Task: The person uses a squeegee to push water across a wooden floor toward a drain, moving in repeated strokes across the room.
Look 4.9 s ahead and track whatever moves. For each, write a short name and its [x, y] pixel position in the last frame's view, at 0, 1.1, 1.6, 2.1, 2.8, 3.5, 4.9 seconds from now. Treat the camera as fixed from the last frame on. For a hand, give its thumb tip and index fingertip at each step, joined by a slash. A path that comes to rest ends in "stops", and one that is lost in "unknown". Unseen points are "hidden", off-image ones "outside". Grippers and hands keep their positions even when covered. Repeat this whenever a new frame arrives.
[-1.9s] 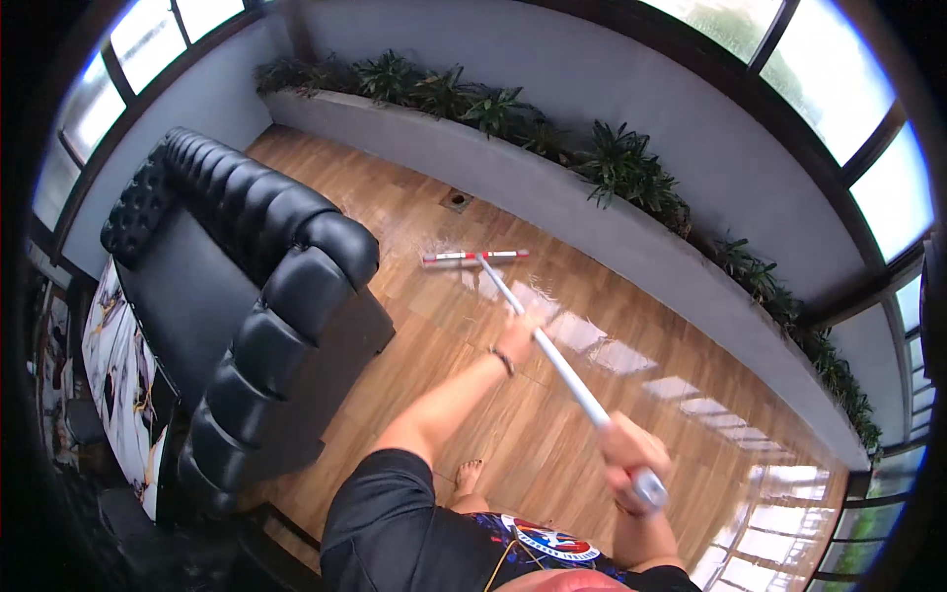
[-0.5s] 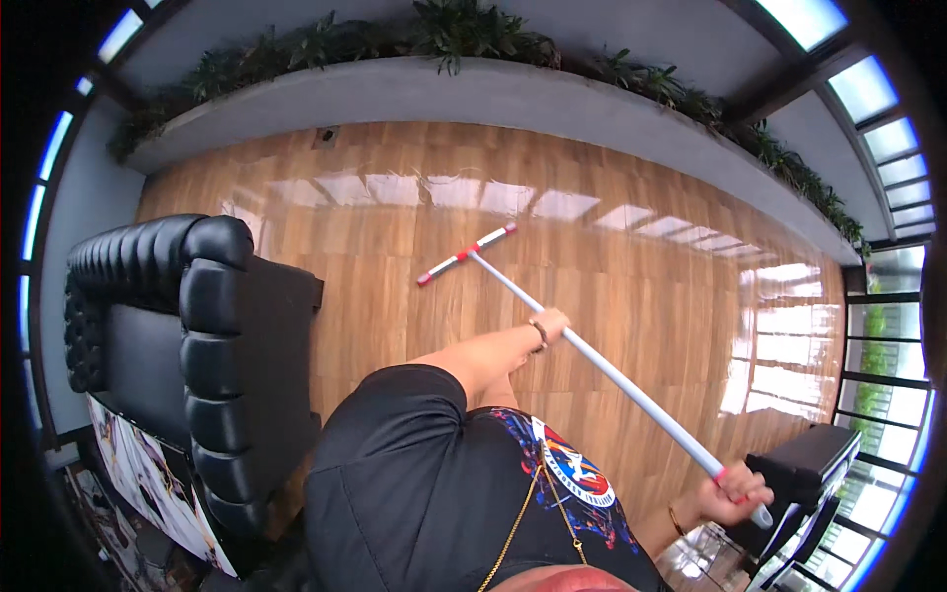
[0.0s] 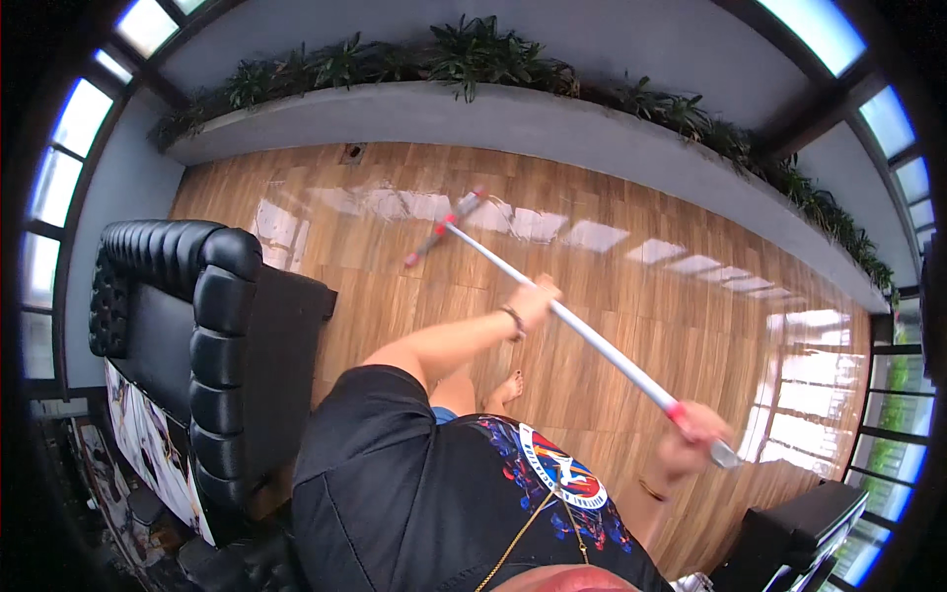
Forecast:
long-handled red and gray floor squeegee: [555, 306] [440, 153] [401, 154] [391, 142] [379, 110] [308, 93] [224, 96]
left hand: [551, 308]/[550, 305] [474, 174]/[470, 173] [431, 174]/[430, 178] [427, 157]/[429, 159] [422, 139]/[413, 141] [341, 100]/[336, 105] [244, 118]/[243, 120]
right hand: [713, 432]/[695, 436] [586, 129]/[575, 151] [510, 129]/[510, 150] [494, 54]/[496, 77] outside outside [244, 4]/[249, 9]

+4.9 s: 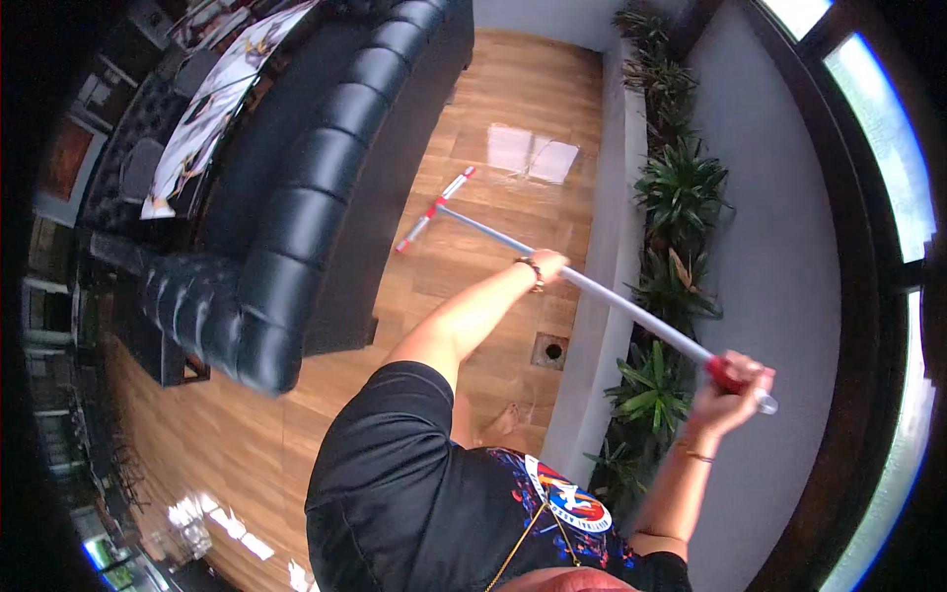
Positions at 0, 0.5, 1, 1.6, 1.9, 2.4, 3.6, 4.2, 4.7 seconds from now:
long-handled red and gray floor squeegee: [568, 274] [588, 290] [568, 176] [552, 316] [534, 401] [540, 515] [264, 562] [297, 549] outside
left hand: [555, 277]/[554, 271] [596, 326]/[598, 319] [563, 192]/[572, 181] [540, 348]/[556, 329] [529, 407]/[543, 386] [542, 505]/[552, 489] [286, 549]/[291, 550] [335, 530]/[336, 522] [273, 585]/[277, 586]
right hand: [769, 367]/[747, 382] [814, 469]/[782, 481] [591, 256]/[595, 254] [558, 475]/[559, 472] [533, 545]/[537, 539] outside unknown

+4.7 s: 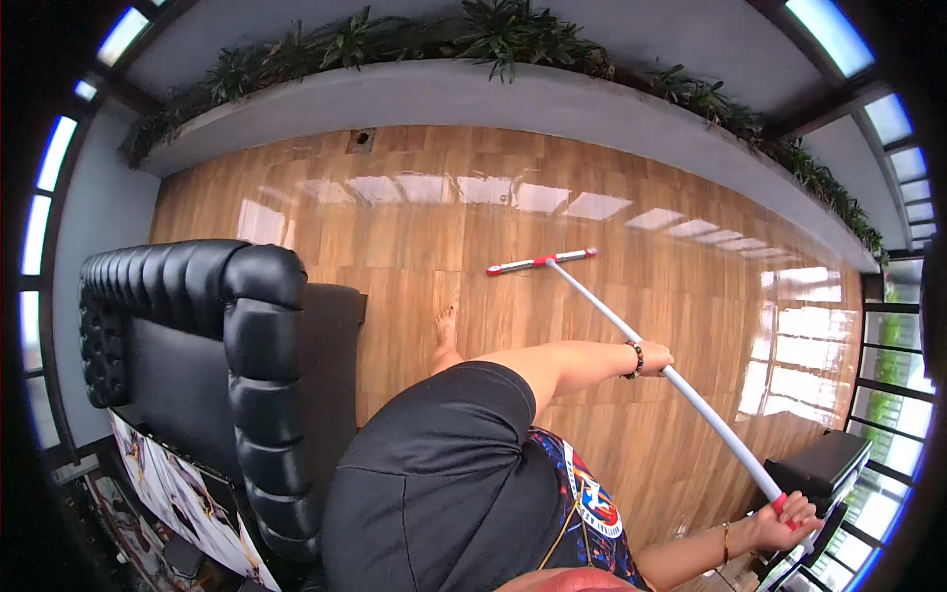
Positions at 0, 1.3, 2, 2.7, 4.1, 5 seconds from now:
long-handled red and gray floor squeegee: [666, 369] [422, 147] [369, 100] [296, 85] [276, 97] [412, 52]
left hand: [660, 375]/[660, 369] [464, 185]/[466, 185] [410, 126]/[407, 130] [321, 116]/[317, 126] [291, 117]/[287, 114] [435, 88]/[419, 77]
right hand: [820, 521]/[797, 527] [702, 176]/[693, 187] [446, 25]/[462, 43] outside [320, 51]/[322, 51] outside

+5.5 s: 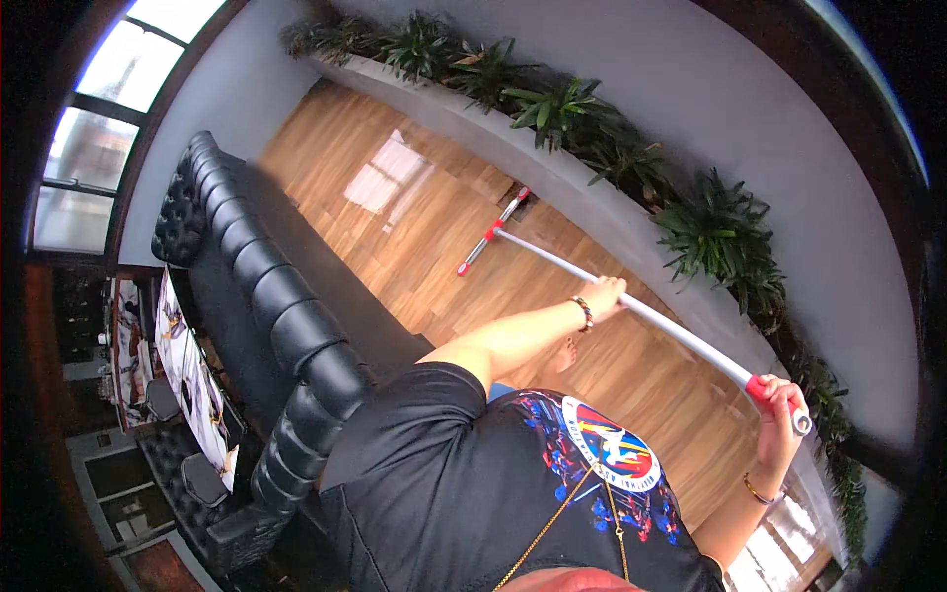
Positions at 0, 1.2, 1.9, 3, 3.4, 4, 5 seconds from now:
long-handled red and gray floor squeegee: [621, 299] [467, 411] [571, 579] [503, 483] [511, 398] [593, 564] outside
left hand: [627, 309]/[624, 294] [500, 376]/[504, 371] [583, 555]/[584, 555] [532, 460]/[524, 455] [534, 369]/[532, 367] [591, 546]/[593, 542] [577, 576]/[576, 569]
right hand: [781, 396]/[777, 403] [436, 569]/[442, 570] outside outside outside outside outside

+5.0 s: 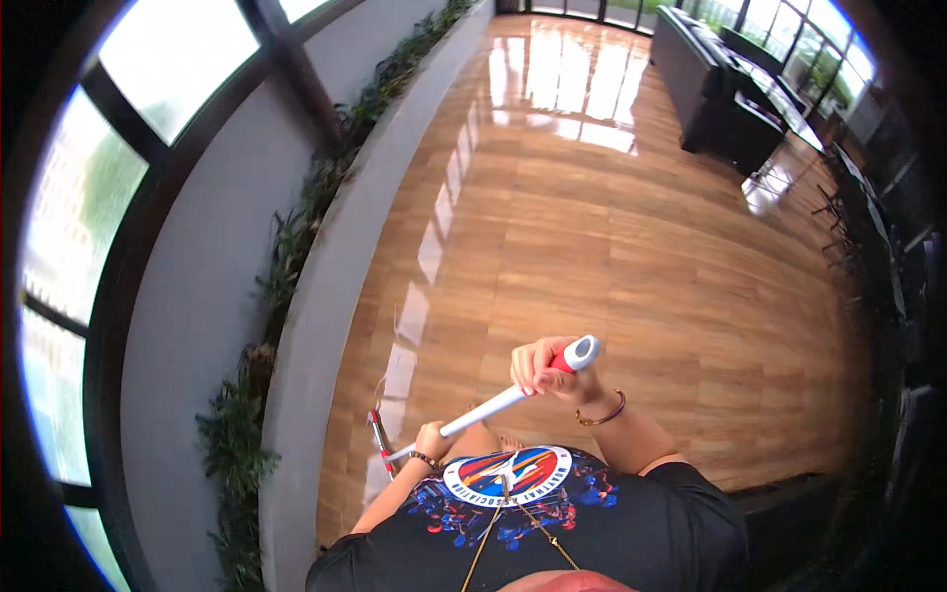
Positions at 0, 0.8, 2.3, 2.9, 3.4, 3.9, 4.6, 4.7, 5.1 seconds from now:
long-handled red and gray floor squeegee: [451, 428] [561, 198] [628, 95] [622, 64] [650, 49] [663, 46] [630, 41] [638, 34] [635, 24]
left hand: [454, 429]/[452, 432] [564, 249]/[560, 246] [611, 131]/[609, 135] [610, 102]/[604, 105] [653, 78]/[652, 80] [671, 69]/[669, 71] [622, 70]/[619, 71] [633, 62]/[631, 62] [640, 46]/[638, 47]
right hand: [542, 377]/[549, 384] [697, 152]/[687, 173] [672, 53]/[672, 57] [678, 33]/[677, 37] [711, 18]/[707, 22] [702, 11]/[701, 14] [669, 18]/[669, 21] [681, 9]/[679, 12] outside

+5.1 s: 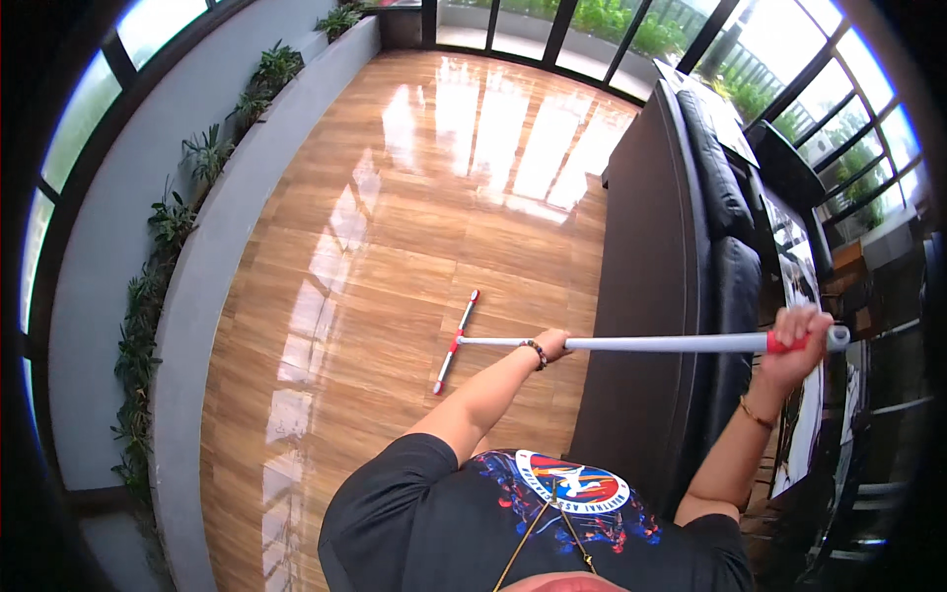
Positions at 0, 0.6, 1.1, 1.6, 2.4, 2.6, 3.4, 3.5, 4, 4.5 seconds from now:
long-handled red and gray floor squeegee: [573, 343] [394, 354] [587, 240] [592, 169] [461, 180] [457, 165] [494, 114] [505, 107] [558, 71] [594, 49]
left hand: [574, 350]/[568, 344] [396, 370]/[391, 370] [582, 282]/[570, 276] [570, 220]/[565, 215] [437, 230]/[430, 233] [438, 212]/[431, 217] [471, 160]/[464, 167] [482, 151]/[475, 158] [542, 113]/[530, 118] [582, 91]/[577, 92]
right hand: [830, 323]/[809, 335] [550, 272]/[544, 284] [825, 220]/[804, 224] [731, 115]/[723, 124] [549, 128]/[545, 128] [535, 113]/[532, 111] [552, 67]/[549, 70] [561, 62]/[559, 65] [624, 43]/[622, 47] [651, 12]/[649, 16]

